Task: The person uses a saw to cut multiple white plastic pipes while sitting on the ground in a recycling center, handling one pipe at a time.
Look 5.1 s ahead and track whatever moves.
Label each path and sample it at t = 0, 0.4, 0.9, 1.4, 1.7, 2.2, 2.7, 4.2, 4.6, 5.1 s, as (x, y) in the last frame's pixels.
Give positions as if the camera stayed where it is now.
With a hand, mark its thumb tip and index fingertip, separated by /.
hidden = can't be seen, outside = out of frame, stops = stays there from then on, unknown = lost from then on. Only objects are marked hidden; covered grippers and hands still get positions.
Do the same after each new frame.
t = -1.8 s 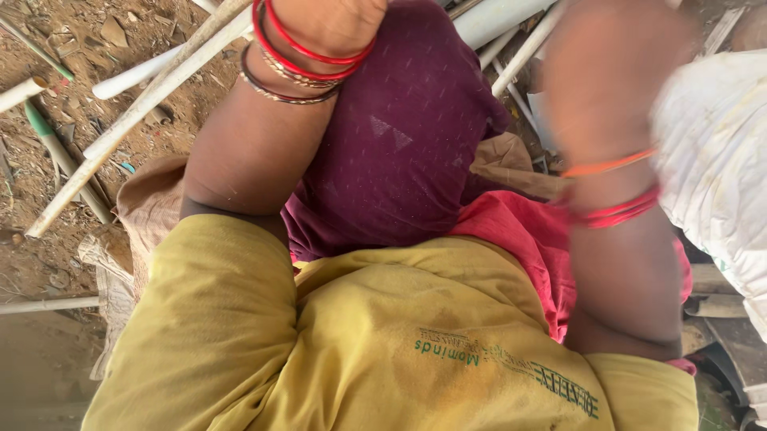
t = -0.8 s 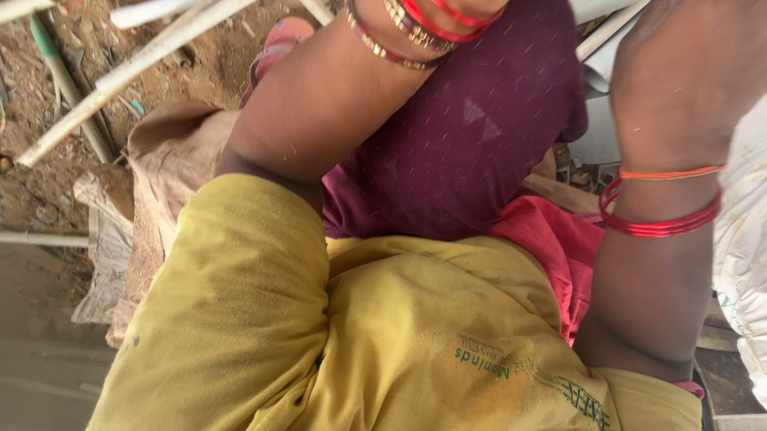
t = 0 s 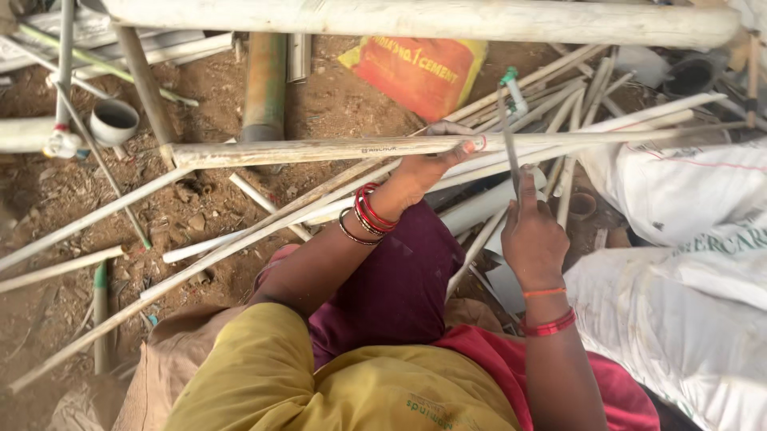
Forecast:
long thin white plastic pipe: (449, 145) (424, 131) (434, 138) (440, 141) (437, 133) (414, 130) (453, 138) (389, 65) (446, 27) (399, 56)
green-handled knife: (512, 156) (520, 118) (504, 140) (504, 142) (494, 144) (507, 140) (526, 133) (519, 127) (585, 82) (531, 85)
left hand: (470, 148)/(469, 138) (424, 113)/(441, 117) (452, 129)/(449, 128) (452, 148)/(450, 139) (439, 139)/(435, 134) (395, 107)/(402, 108) (469, 137)/(455, 122) (254, 47)/(310, 76) outside/(433, 11) (358, 11)/(371, 41)
right hand: (511, 204)/(530, 164) (514, 187)/(528, 137) (507, 199)/(517, 147) (503, 203)/(508, 151) (496, 199)/(503, 151) (500, 199)/(517, 150) (512, 190)/(536, 151) (501, 192)/(536, 146) (553, 125)/(589, 74) (514, 135)/(538, 95)

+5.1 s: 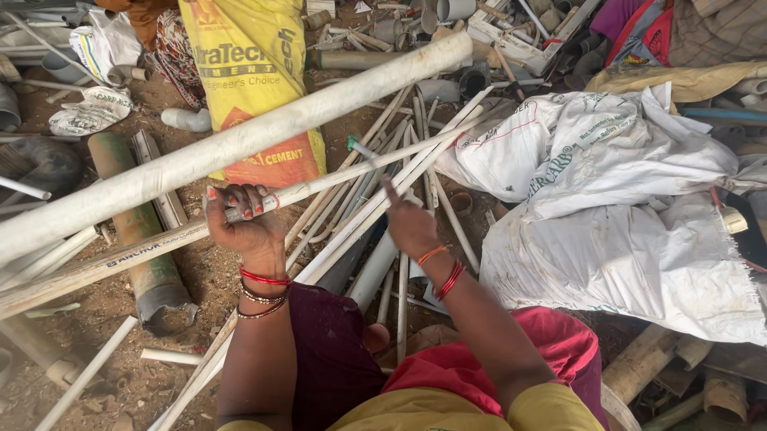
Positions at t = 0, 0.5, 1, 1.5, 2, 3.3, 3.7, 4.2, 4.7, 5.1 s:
long thin white plastic pipe: (258, 206) (259, 205) (261, 206) (256, 207) (261, 201) (264, 195) (267, 196) (267, 176) (262, 202) (266, 222)
green-handled knife: (381, 174) (337, 183) (365, 168) (420, 167) (410, 163) (417, 153) (362, 167) (369, 166) (398, 156) (366, 177)
left hand: (208, 191)/(230, 206) (214, 192)/(225, 200) (208, 197)/(213, 192) (203, 196)/(212, 195) (206, 198)/(213, 187) (222, 198)/(214, 194) (224, 202)/(218, 192) (257, 177)/(201, 175) (226, 193)/(190, 201) (210, 223)/(230, 219)
right hand: (389, 213)/(390, 178) (371, 223)/(360, 188) (381, 206)/(376, 174) (419, 193)/(422, 161) (412, 196)/(413, 159) (420, 191)/(424, 155) (381, 201)/(370, 168) (374, 206)/(374, 167) (407, 201)/(410, 164) (381, 216)/(376, 181)

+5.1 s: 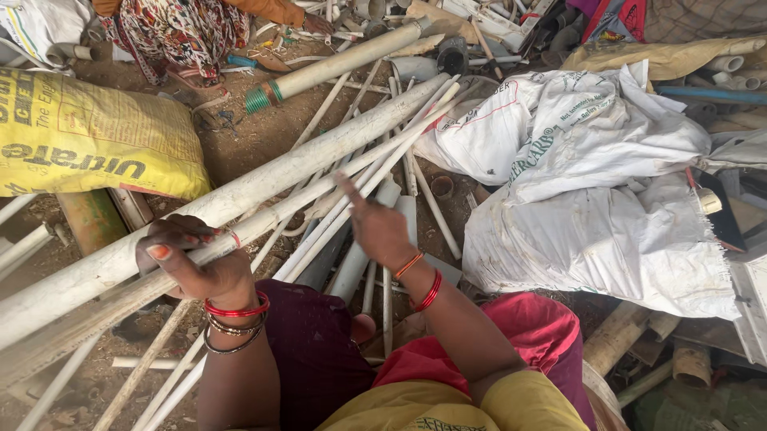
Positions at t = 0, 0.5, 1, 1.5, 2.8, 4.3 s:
long thin white plastic pipe: (222, 244) (221, 242) (205, 235) (195, 225) (211, 219) (298, 297)
green-handled knife: (336, 176) (360, 162) (350, 163) (373, 154) (293, 173) (493, 195)
left hand: (152, 254)/(179, 243) (95, 269)/(161, 262) (126, 225)/(133, 227) (144, 226)/(134, 221) (167, 233)/(125, 228) (405, 355)/(423, 316)
right hand: (354, 216)/(347, 180) (378, 211)/(378, 172) (369, 206)/(365, 169) (379, 194)/(378, 155) (345, 222)/(337, 186) (470, 222)/(490, 208)

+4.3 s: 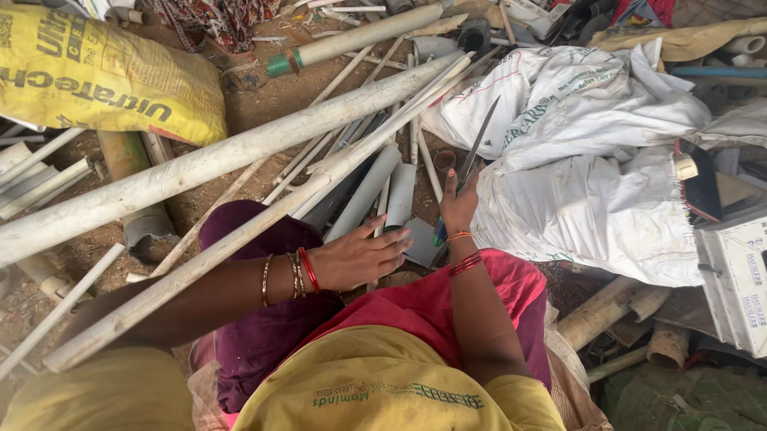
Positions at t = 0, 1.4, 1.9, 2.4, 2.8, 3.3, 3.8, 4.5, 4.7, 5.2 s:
long thin white plastic pipe: (282, 208) (427, 144) (450, 134) (457, 129) (453, 131) (448, 135) (443, 136) (457, 131) (450, 134) (448, 132)
green-handled knife: (476, 146) (505, 169) (371, 155) (402, 145) (413, 152) (476, 138) (512, 132) (438, 156) (501, 152) (493, 146)
left hand: (371, 273)/(391, 242) (314, 188)/(311, 164) (364, 173)/(358, 163) (371, 164)/(361, 156) (361, 168)/(360, 156) (357, 167)/(361, 161) (355, 168)/(360, 166) (368, 170)/(361, 160) (357, 170)/(362, 160) (360, 169)/(365, 154)
right hand: (450, 169)/(473, 160) (477, 179)/(500, 173) (393, 198)/(391, 173) (425, 177)/(427, 154) (426, 186)/(428, 166) (474, 165)/(478, 156) (499, 156)/(492, 163) (441, 175)/(449, 175) (493, 165)/(505, 169) (472, 162)/(489, 162)

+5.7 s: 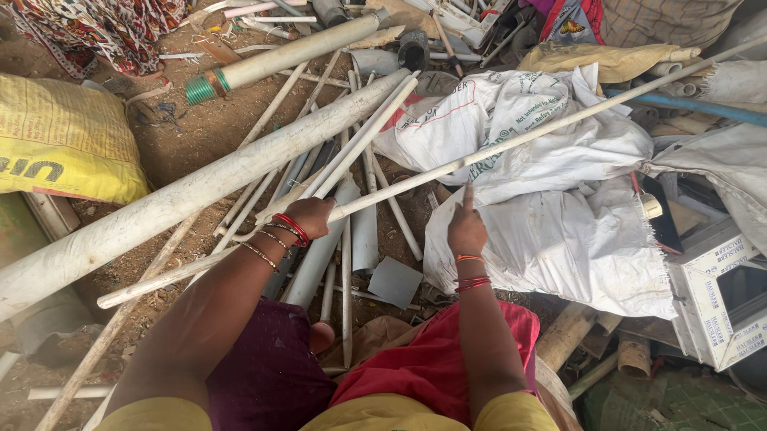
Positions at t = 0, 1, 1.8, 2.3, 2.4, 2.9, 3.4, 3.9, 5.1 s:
long thin white plastic pipe: (413, 182) (413, 182) (375, 190) (371, 193) (374, 194) (372, 184) (381, 192) (383, 186) (367, 199)
green-handled knife: (470, 177) (462, 186) (460, 178) (448, 174) (391, 192) (410, 187) (468, 169) (451, 163) (431, 167)
left hand: (327, 231)/(327, 211) (314, 238)/(323, 214) (284, 231)/(287, 222) (283, 235)/(296, 214) (284, 235)/(293, 220) (278, 220)/(285, 208) (292, 229)/(296, 219) (294, 229)/(297, 217) (324, 235)/(312, 222)
right hand: (455, 205)/(472, 180) (444, 215)/(459, 190) (447, 208)/(459, 182) (437, 203)/(450, 175) (408, 223)/(414, 195) (423, 215)/(424, 193) (465, 193)/(461, 202) (448, 184)/(446, 194) (448, 201)/(450, 199)

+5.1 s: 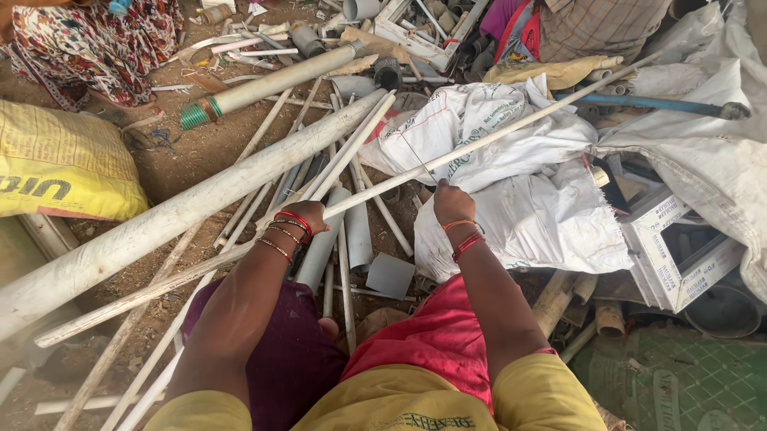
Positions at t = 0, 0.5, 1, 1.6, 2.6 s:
long thin white plastic pipe: (366, 195) (366, 196) (351, 201) stops
green-handled knife: (422, 163) (396, 186) (445, 173) (448, 183) (462, 185)
left hand: (329, 230)/(316, 220) (326, 232)/(313, 220) (328, 231)/(313, 220) (326, 228)/(310, 218) (315, 236)/(301, 225)
right hand: (439, 192)/(442, 191) (413, 203)/(413, 198) (435, 199)/(437, 193) (439, 202)/(441, 195) (468, 203)/(470, 201)

